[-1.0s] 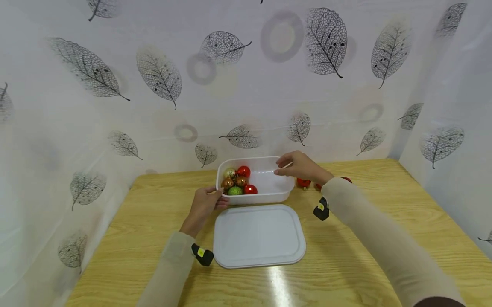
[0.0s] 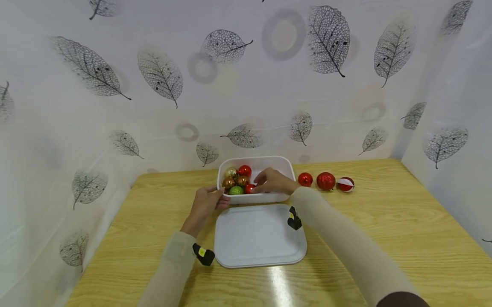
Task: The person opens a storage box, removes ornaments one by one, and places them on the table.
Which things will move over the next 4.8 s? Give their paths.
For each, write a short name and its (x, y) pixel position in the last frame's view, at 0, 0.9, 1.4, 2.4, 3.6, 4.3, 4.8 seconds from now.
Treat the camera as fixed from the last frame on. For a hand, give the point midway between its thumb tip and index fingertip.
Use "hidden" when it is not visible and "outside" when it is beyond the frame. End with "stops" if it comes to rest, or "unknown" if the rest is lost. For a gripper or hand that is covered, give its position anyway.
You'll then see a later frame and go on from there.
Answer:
shiny red ball ornament: (251, 189) (252, 188) (258, 184) (275, 170) (330, 164) (361, 175) (369, 187)
right hand: (253, 188) (252, 190) (258, 184) (275, 170) (330, 163) (362, 173) (371, 185)

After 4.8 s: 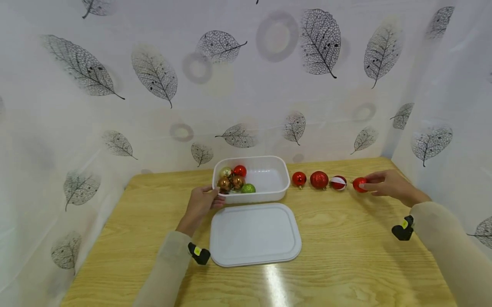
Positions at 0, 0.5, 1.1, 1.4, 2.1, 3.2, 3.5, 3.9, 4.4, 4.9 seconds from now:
right hand: (362, 183) (361, 187) (362, 186) (363, 181) (333, 161) (270, 173) (258, 182) (250, 187) stops

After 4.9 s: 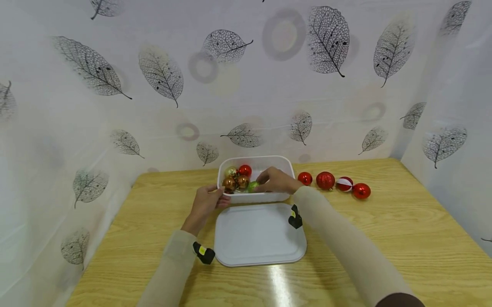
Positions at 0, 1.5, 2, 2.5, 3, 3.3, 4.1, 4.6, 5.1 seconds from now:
green glitter ball ornament: (254, 187) (293, 170) (308, 177) (312, 189) (311, 195) (311, 197) (305, 199) stops
right hand: (255, 187) (294, 169) (309, 174) (311, 187) (311, 193) (311, 194) (313, 194) (312, 189) (299, 175)

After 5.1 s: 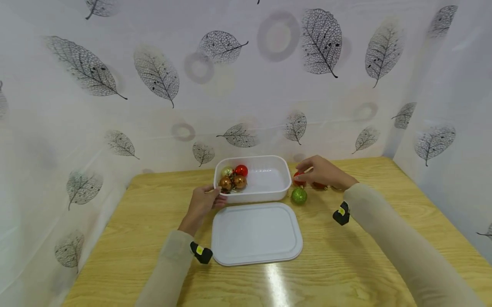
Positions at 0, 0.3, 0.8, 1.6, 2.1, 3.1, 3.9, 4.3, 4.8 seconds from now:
shiny copper ball ornament: (240, 182) (240, 182) (240, 182) (239, 182) (239, 183) (245, 174) (270, 164) (286, 165) (305, 172)
right hand: (295, 174) (279, 169) (255, 175) (239, 183) (239, 183) (245, 176) (269, 165) (286, 166) (306, 171)

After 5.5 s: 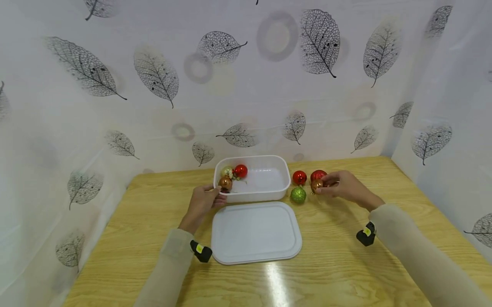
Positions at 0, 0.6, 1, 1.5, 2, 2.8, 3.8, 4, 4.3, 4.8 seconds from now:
shiny copper ball ornament: (317, 186) (317, 195) stops
right hand: (317, 187) (317, 195) (317, 196) (320, 191) (314, 173) (257, 174) (227, 192) (227, 193) stops

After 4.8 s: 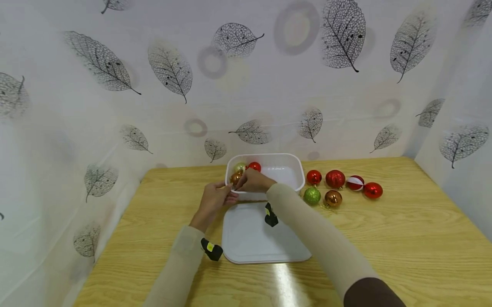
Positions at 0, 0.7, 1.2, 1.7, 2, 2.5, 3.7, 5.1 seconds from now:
small dark red ornament: hidden (248, 185) (260, 179) (274, 174) (288, 172) (317, 174) (347, 200) (345, 203)
right hand: (235, 192) (247, 185) (259, 178) (273, 173) (288, 171) (315, 174) (346, 200) (346, 188)

